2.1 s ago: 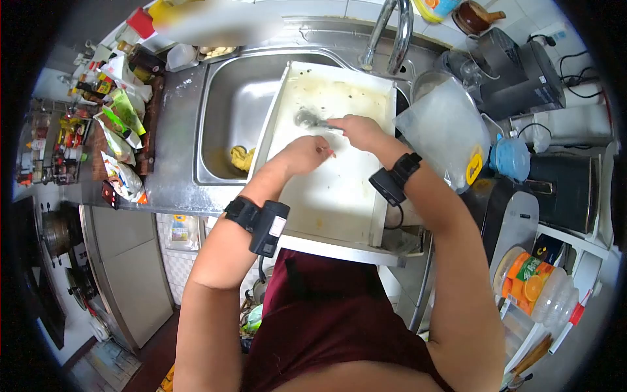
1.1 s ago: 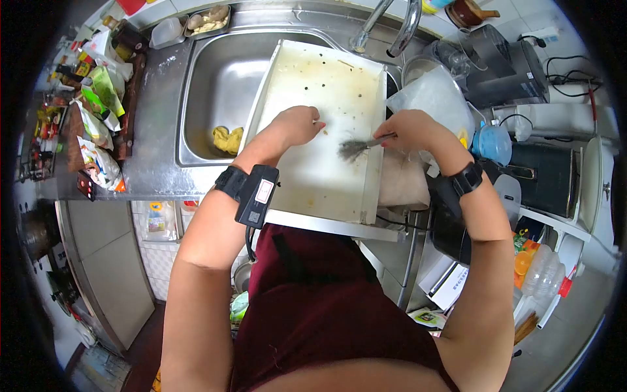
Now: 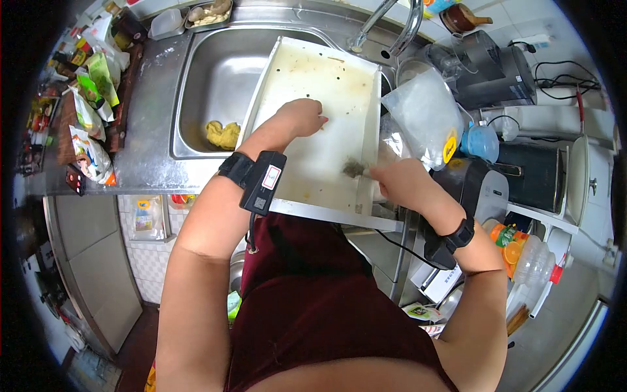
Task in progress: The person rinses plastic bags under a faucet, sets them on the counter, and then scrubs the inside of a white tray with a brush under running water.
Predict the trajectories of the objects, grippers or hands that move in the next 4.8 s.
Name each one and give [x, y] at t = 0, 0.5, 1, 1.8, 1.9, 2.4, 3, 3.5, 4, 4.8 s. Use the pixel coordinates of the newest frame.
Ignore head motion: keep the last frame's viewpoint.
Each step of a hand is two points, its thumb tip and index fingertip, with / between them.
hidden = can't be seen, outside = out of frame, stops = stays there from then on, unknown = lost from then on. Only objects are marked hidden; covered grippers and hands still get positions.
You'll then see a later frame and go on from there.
metal-handled scrub brush: [362, 171] [366, 139] [301, 99] [290, 68] [295, 59] [302, 47] [369, 75] [319, 69] [364, 73] [355, 69]
right hand: [385, 182]/[381, 175] [389, 151]/[383, 142] [328, 124]/[322, 116] [313, 84]/[306, 71] [314, 77]/[308, 67] [321, 66]/[317, 59] [373, 93]/[374, 92] [333, 89]/[330, 76] [372, 97]/[373, 86] [365, 93]/[365, 80]

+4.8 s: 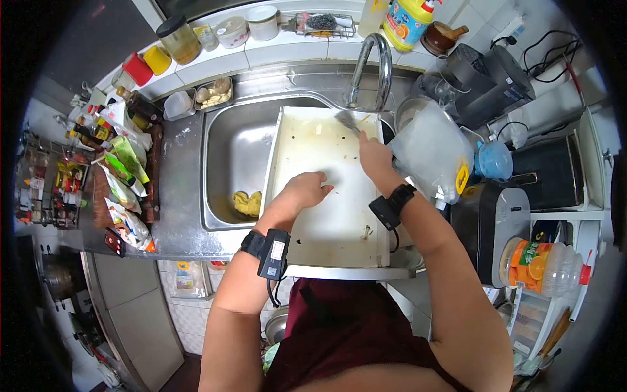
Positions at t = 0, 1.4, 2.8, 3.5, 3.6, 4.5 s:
white drawer-like tray: [326, 190] [326, 190] [324, 197] [323, 192] [324, 189] [293, 191]
metal-handled scrub brush: [353, 126] [354, 217] [375, 206] [386, 194] [383, 190] [364, 173]
left hand: [330, 188]/[322, 181] [327, 189]/[318, 183] [255, 227]/[256, 217] [269, 248]/[272, 216] [266, 247]/[271, 215] [229, 247]/[240, 216]
right hand: [366, 148]/[365, 135] [378, 206]/[367, 201] [387, 227]/[386, 233] [377, 228]/[379, 223] [379, 228]/[381, 220] [359, 226]/[358, 207]

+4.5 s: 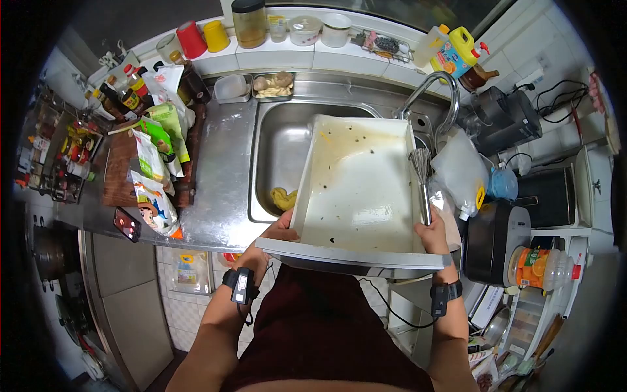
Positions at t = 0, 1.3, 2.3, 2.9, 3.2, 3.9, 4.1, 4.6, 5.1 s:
white drawer-like tray: [358, 191] [320, 190] [326, 184] [348, 193] [349, 188] [371, 199] [378, 198] [385, 195] [390, 198]
metal-handled scrub brush: [423, 182] [331, 106] [301, 104] [379, 124] [415, 169] [424, 198] [430, 197] [424, 203] [423, 171]
left hand: [297, 238]/[309, 208] [273, 259]/[285, 240] [300, 269]/[314, 246] [305, 257]/[315, 227] [293, 250]/[300, 214] [314, 257]/[318, 221] [327, 249]/[331, 217] [341, 232]/[348, 207] [329, 215]/[323, 190]
right hand: [416, 226]/[414, 211] [355, 146]/[369, 137] [337, 154]/[355, 135] [405, 183]/[407, 159] [419, 214]/[419, 193] [420, 234]/[424, 215] [424, 234]/[425, 216] [425, 231]/[426, 225] [437, 189]/[442, 186]

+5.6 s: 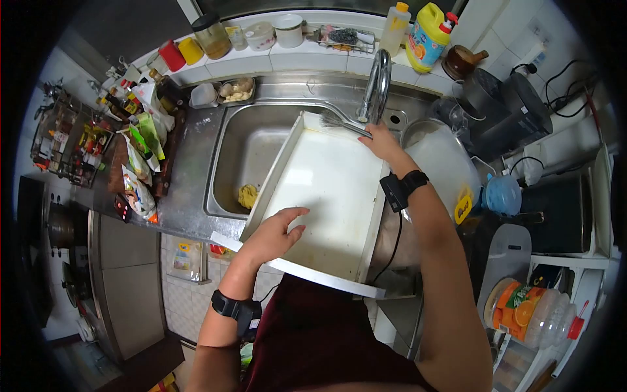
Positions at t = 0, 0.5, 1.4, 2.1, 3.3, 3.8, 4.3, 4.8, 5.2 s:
white drawer-like tray: [318, 201] [312, 195] [310, 198] [305, 198] [313, 198] [309, 195] stops
metal-handled scrub brush: [348, 126] [331, 140] [320, 173] [311, 146] [346, 139] [382, 147] [342, 149] [365, 140] [358, 148]
right hand: [360, 140]/[368, 135] [348, 151]/[353, 144] [339, 183]/[338, 177] [325, 160]/[326, 156] [356, 162]/[356, 150] [379, 163]/[387, 155] [358, 168]/[358, 154] [369, 161]/[373, 153] [365, 170]/[367, 160]

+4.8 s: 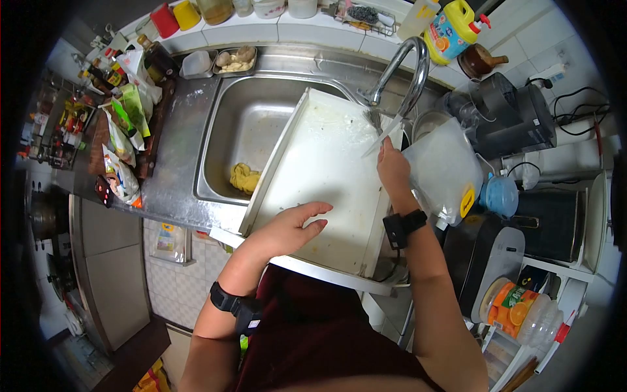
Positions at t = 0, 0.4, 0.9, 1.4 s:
metal-handled scrub brush: [378, 126] [369, 134] [331, 108] [311, 135]
right hand: [381, 150]/[386, 142] [375, 158]/[377, 147] [337, 129]/[341, 119] [325, 152]/[324, 143]

